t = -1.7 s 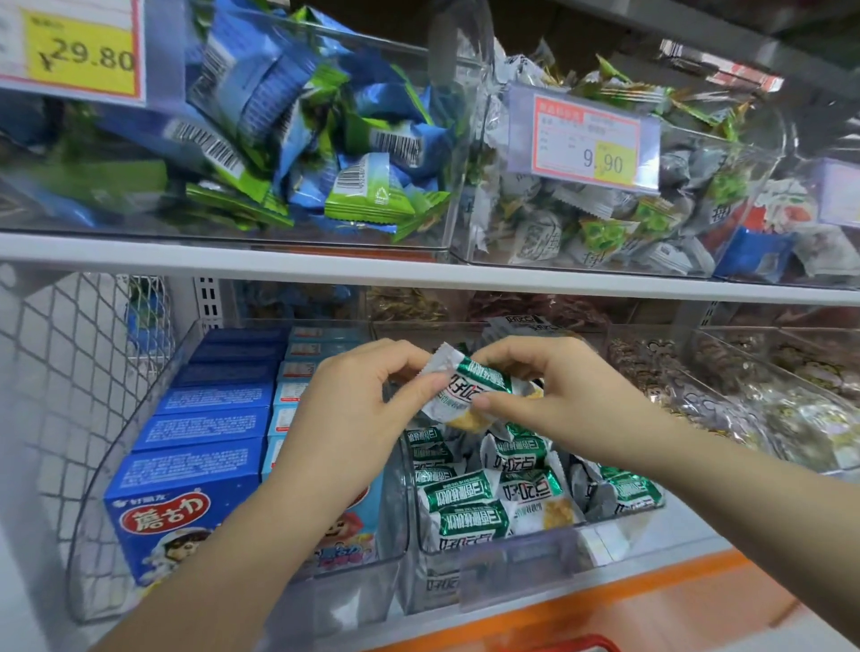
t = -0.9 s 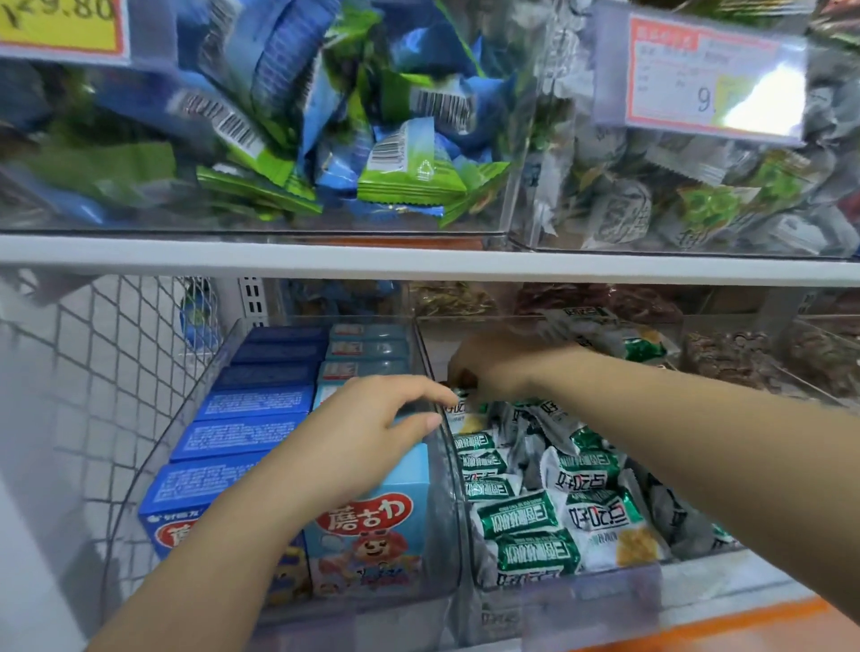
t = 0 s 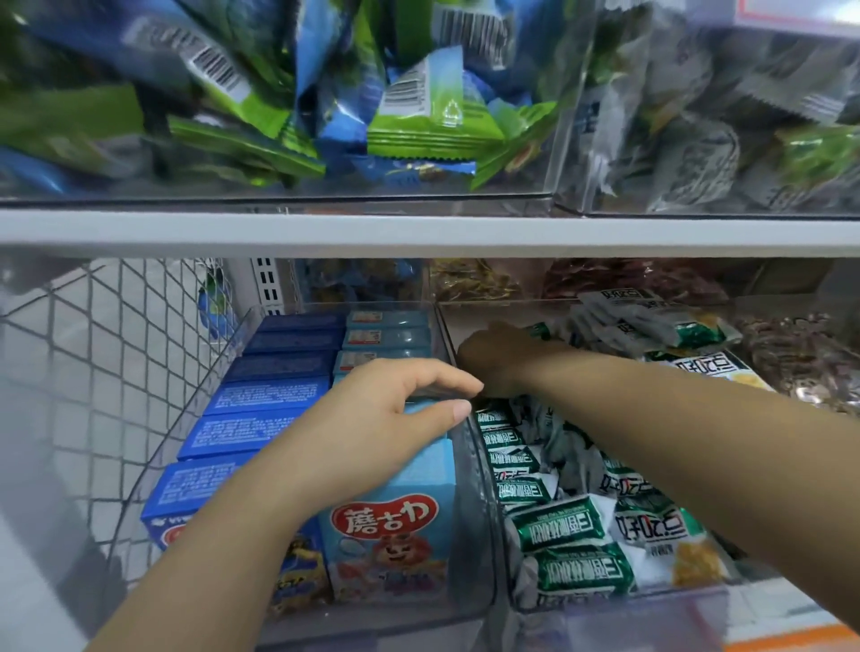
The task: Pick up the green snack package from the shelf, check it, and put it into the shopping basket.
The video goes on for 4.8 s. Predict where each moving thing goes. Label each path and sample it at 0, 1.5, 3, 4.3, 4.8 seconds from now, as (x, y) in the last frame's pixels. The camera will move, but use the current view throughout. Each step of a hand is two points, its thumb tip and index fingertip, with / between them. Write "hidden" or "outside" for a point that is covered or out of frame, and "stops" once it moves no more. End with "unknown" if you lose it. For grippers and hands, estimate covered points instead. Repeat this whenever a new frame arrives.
green and white snack packet: hidden (585, 382) (601, 394) (580, 423) (515, 380)
left hand: (471, 399)/(497, 384) (504, 348)/(507, 362) (535, 381)/(539, 365) (569, 412)/(549, 358) (513, 375)/(475, 322)
right hand: (473, 372)/(473, 379) (660, 349)/(671, 369) (678, 372)/(679, 394) (644, 475)/(648, 463) (639, 344)/(696, 335)

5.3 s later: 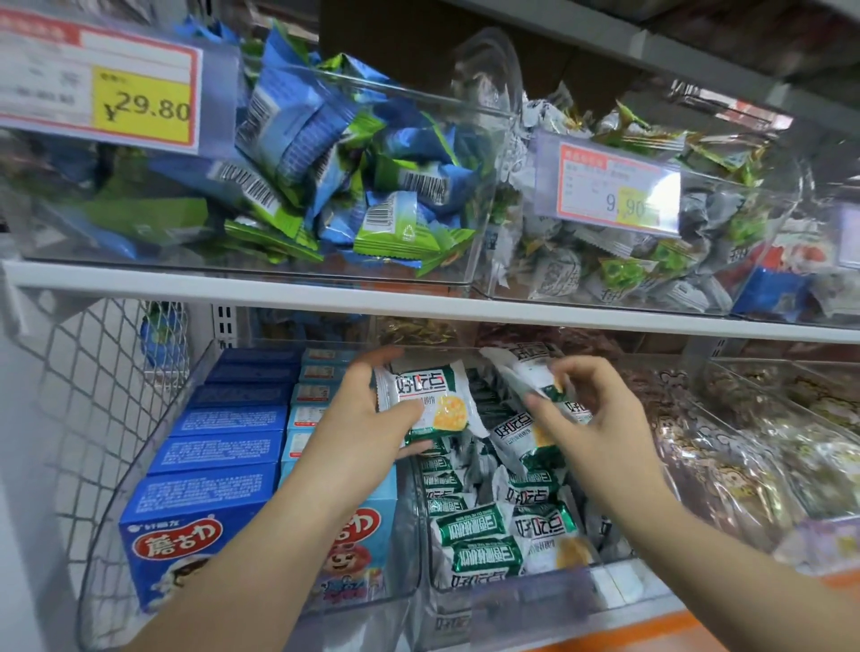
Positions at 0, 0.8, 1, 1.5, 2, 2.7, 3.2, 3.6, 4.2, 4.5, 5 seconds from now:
green and white snack packet: (430, 399) (416, 400) (429, 397) (424, 335) (414, 413) hidden hidden hidden hidden hidden hidden
green and white snack packet: (533, 376) (458, 426) (464, 429) (433, 364) (415, 426) hidden hidden hidden hidden hidden hidden
green and white snack packet: (524, 436) (524, 436) (524, 436) (524, 436) (524, 436) (524, 436) (521, 431) (488, 405) (414, 362) (419, 377) (411, 394)
left hand: (419, 399)/(415, 357) (468, 464)/(443, 328) (463, 452)/(455, 334) (398, 426)/(433, 425) (394, 428)/(439, 435) (392, 428)/(436, 431) stops
right hand: (526, 396)/(543, 372) (455, 465)/(444, 355) (455, 462)/(432, 372) (419, 376)/(443, 316) (417, 439)/(404, 394) (436, 398)/(418, 387) (518, 449)/(483, 400) (469, 418)/(460, 365) (406, 373)/(409, 342) (413, 390)/(408, 362) (421, 396)/(412, 391)

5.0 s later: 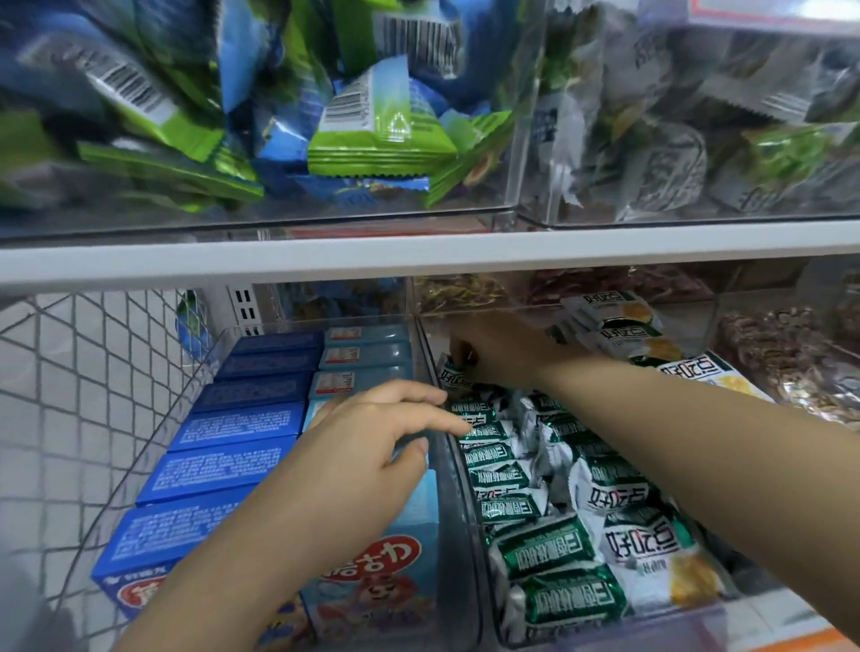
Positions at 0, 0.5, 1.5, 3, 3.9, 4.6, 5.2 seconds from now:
green and white snack packet: (454, 372) (460, 393) hidden hidden hidden hidden hidden
green and white snack packet: hidden hidden hidden (683, 389) (631, 393) hidden hidden
green and white snack packet: hidden hidden hidden (813, 440) (731, 415) (731, 415) (717, 414)
left hand: (430, 427)/(484, 424) (433, 430)/(488, 431) (425, 429)/(483, 423) (714, 422)/(650, 356) (666, 416)/(595, 357) (553, 483)/(542, 436) (717, 409)/(691, 372)
right hand: (468, 371)/(457, 366) (470, 389)/(438, 380) (462, 386)/(453, 359) outside (799, 487)/(789, 468) (769, 504)/(765, 487) (814, 474)/(805, 448)

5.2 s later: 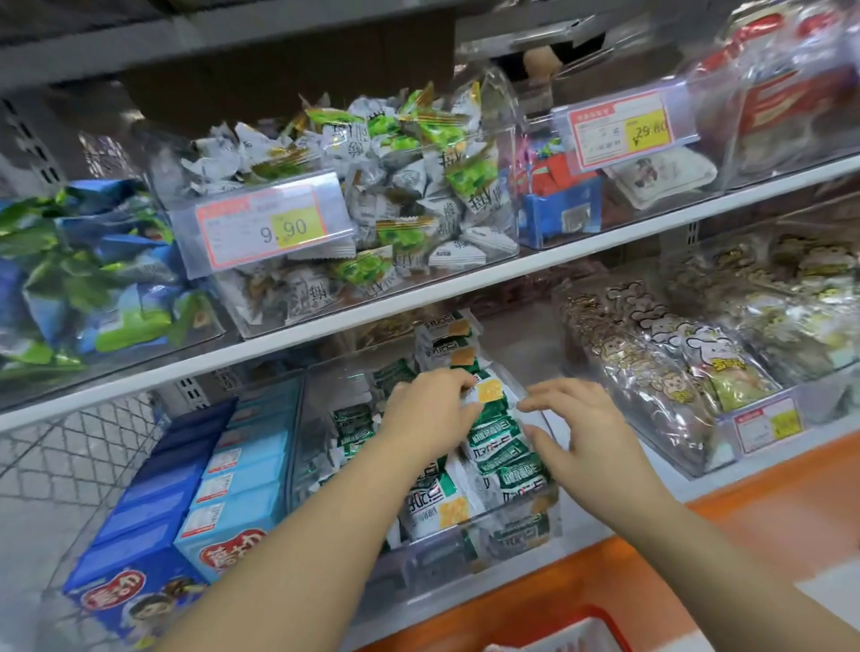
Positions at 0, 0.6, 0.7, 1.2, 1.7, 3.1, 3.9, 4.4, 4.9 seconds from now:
green and white snack packet: hidden (450, 346) (451, 346) (469, 361) (489, 381) (476, 363) (338, 392) (356, 433) hidden
green and white snack packet: hidden hidden hidden hidden hidden (503, 403) (453, 384) (463, 401) hidden
left hand: (482, 395)/(478, 369) (460, 362)/(439, 316) (462, 360)/(445, 317) (479, 376)/(461, 351) (506, 399)/(488, 343) (473, 366)/(489, 346) (351, 402)/(326, 344) (365, 455)/(365, 406) (398, 398)/(391, 373)
right hand: (527, 426)/(517, 410) (531, 411)/(520, 395) (527, 411)/(516, 396) (522, 415)/(512, 398) (509, 427)/(494, 393) (531, 410)/(540, 400) (437, 384)/(439, 376) (487, 403)/(486, 393) (502, 411)/(496, 395)

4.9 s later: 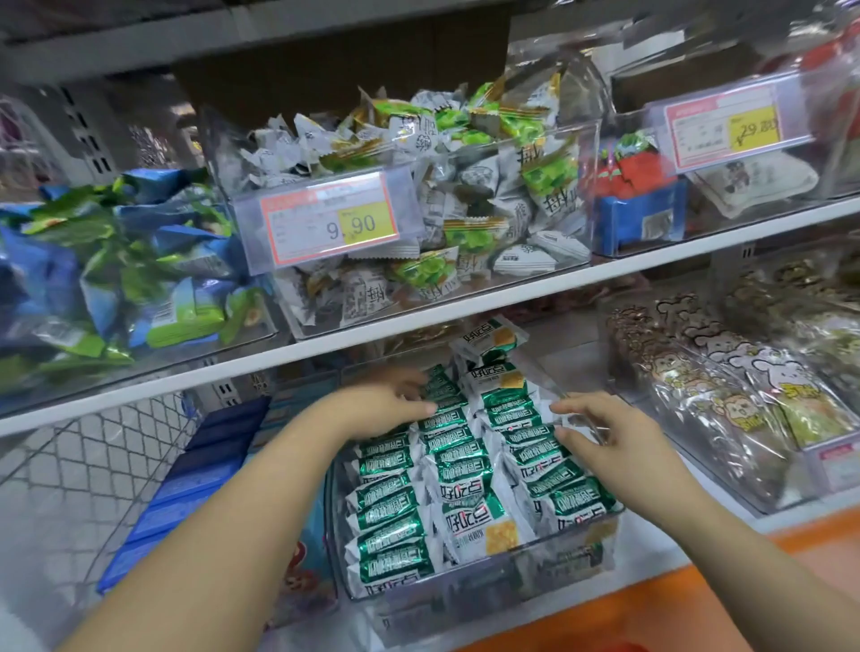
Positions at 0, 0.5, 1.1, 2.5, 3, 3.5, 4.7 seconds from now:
green and white snack packet: (489, 336) (490, 333) (499, 348) (391, 404) (382, 430) hidden hidden
green and white snack packet: hidden hidden hidden (509, 403) (509, 403) (509, 403) (373, 375)
left hand: (439, 408)/(430, 380) (497, 348)/(477, 317) (525, 355)/(491, 336) (397, 432)/(384, 382) (399, 418)/(394, 403) (410, 417)/(400, 387) (369, 389)/(379, 348)
right hand: (552, 429)/(546, 412) (555, 416)/(549, 411) (553, 418)/(547, 412) (527, 443)/(522, 416) (528, 448)/(522, 420) (527, 447)/(522, 420) (528, 441)/(523, 425)

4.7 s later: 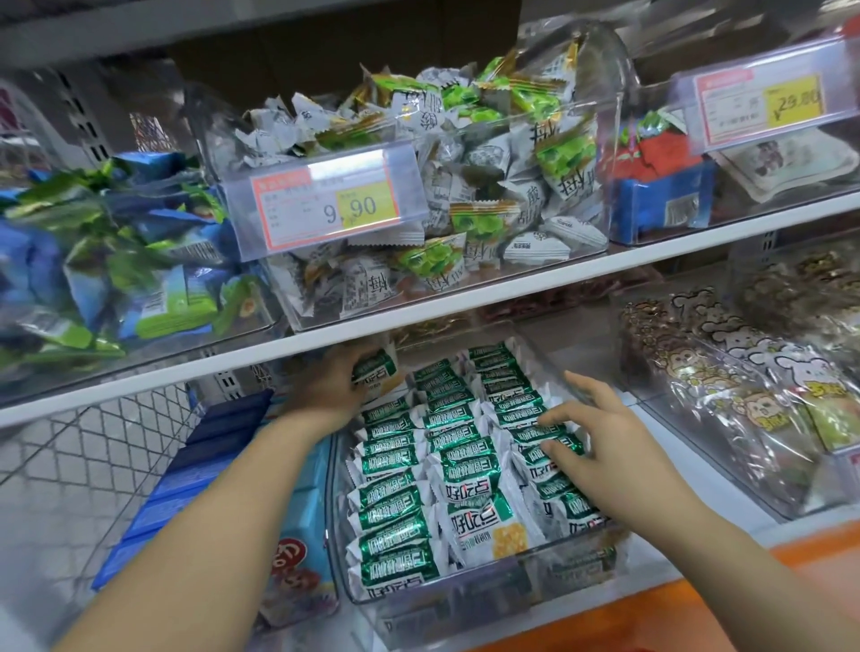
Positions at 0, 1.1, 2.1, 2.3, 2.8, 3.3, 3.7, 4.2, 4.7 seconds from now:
green and white snack packet: (486, 530) (486, 530) (483, 502) (491, 477) (450, 651) (459, 651) (500, 625) (504, 634) (429, 640)
left hand: (372, 384)/(382, 342) (398, 448)/(418, 430) (413, 499)/(441, 459) (421, 489)/(429, 433) (406, 626)/(408, 651) (394, 611)/(409, 628) outside/(470, 632) outside/(439, 641) (366, 633)/(400, 623)
right hand: (537, 439)/(532, 423) (492, 495)/(481, 455) (452, 504)/(473, 464) (471, 474)/(495, 442) outside/(468, 582) (511, 592)/(517, 620) (526, 560)/(504, 576) (522, 584)/(501, 584) (490, 597)/outside

